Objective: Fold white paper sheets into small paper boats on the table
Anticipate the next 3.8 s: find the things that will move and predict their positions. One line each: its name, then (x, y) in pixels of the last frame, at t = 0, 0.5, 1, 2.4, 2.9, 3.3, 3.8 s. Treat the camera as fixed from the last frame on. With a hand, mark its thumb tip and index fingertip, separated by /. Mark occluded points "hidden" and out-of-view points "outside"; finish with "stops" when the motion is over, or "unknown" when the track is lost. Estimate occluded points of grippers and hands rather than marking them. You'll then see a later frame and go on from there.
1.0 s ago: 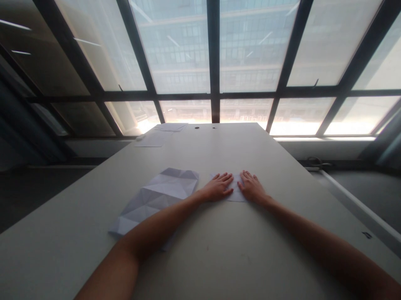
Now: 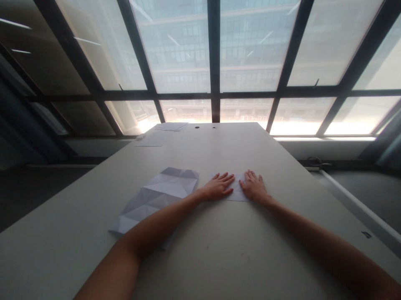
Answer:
right hand: (241, 181)/(244, 173) (235, 186)/(232, 174) (239, 182)/(239, 173) (234, 186)/(231, 176) (233, 189)/(226, 185) (235, 184)/(237, 175) (242, 182)/(237, 174)

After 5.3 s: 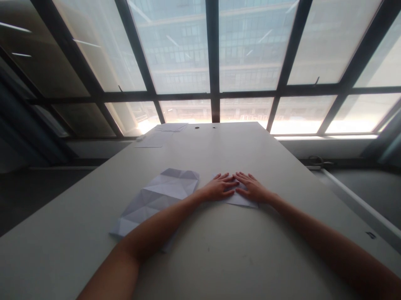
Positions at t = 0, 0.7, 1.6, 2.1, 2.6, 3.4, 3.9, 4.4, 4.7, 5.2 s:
right hand: (237, 189)/(233, 176) (237, 189)/(234, 175) (243, 183)/(234, 176) (237, 187)/(233, 176) (241, 182)/(234, 176) (241, 182)/(234, 177) (237, 186)/(234, 176) (236, 188)/(233, 178) (237, 186)/(234, 179) (235, 190)/(231, 180)

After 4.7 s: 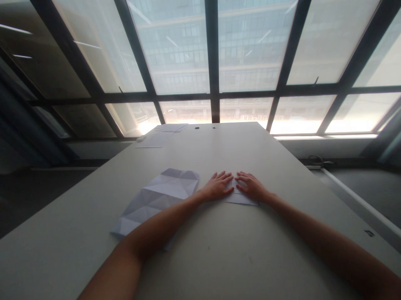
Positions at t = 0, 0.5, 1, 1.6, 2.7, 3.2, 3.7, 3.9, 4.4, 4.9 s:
left hand: (234, 189)/(235, 177) (234, 189)/(235, 176) (234, 189)/(235, 175) (234, 189)/(235, 177) (223, 177)/(224, 161) (237, 189)/(242, 183) (233, 185)/(232, 176) (235, 188)/(234, 176) (235, 187)/(240, 184) (232, 187)/(228, 175)
right hand: (237, 186)/(234, 179) (235, 189)/(231, 180) (235, 188)/(232, 177) (241, 182)/(236, 176) (237, 187)/(230, 182) (239, 184)/(233, 178) (237, 186)/(234, 187) (237, 185)/(231, 180) (239, 183)/(237, 179) (238, 184)/(241, 184)

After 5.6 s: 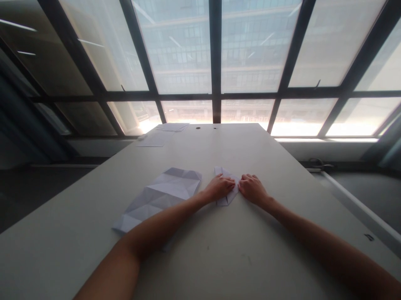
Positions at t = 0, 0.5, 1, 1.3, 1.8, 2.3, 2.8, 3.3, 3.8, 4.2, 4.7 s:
white paper being folded into a boat: (226, 186) (225, 178) (232, 180) (232, 180) (233, 180) (235, 180) (235, 182) (237, 182) (236, 182) (236, 183) (237, 179)
left hand: (234, 187)/(235, 190) (230, 186)/(233, 178) (234, 194)/(242, 185) (233, 191)/(243, 189) (237, 193)/(241, 180) (236, 193)/(240, 182) (236, 194)/(242, 184) (235, 190)/(239, 182) (234, 191)/(241, 185) (233, 187)/(237, 176) (234, 188)/(238, 179)
right hand: (239, 185)/(241, 187) (232, 190)/(231, 194) (240, 184)/(234, 177) (241, 183)/(237, 177) (236, 187)/(236, 175) (249, 178)/(248, 171) (240, 183)/(237, 176) (242, 181)/(240, 173) (243, 181)/(238, 173) (244, 181)/(239, 180) (235, 189)/(234, 180)

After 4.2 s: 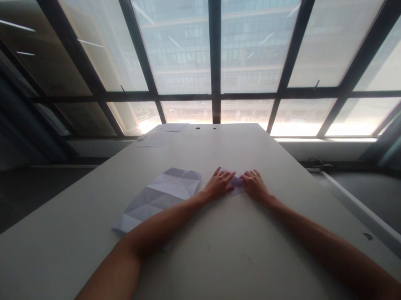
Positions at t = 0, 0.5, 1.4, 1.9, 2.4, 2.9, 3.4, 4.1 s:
left hand: (233, 187)/(237, 176) (234, 188)/(238, 179) (232, 183)/(233, 182) (231, 184)/(234, 179) (231, 184)/(233, 178) (233, 190)/(238, 179) (234, 188)/(236, 177) (224, 179)/(226, 174)
right hand: (244, 180)/(238, 180) (235, 189)/(234, 180) (243, 181)/(242, 173) (240, 183)/(238, 176) (240, 183)/(237, 176) (239, 183)/(236, 175) (234, 187)/(233, 178) (241, 182)/(239, 174)

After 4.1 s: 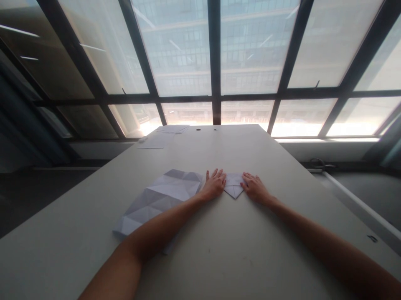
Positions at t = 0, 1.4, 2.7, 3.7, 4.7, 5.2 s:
white paper being folded into a boat: (234, 184) (235, 185) (235, 175) (234, 177) (236, 180) (235, 175)

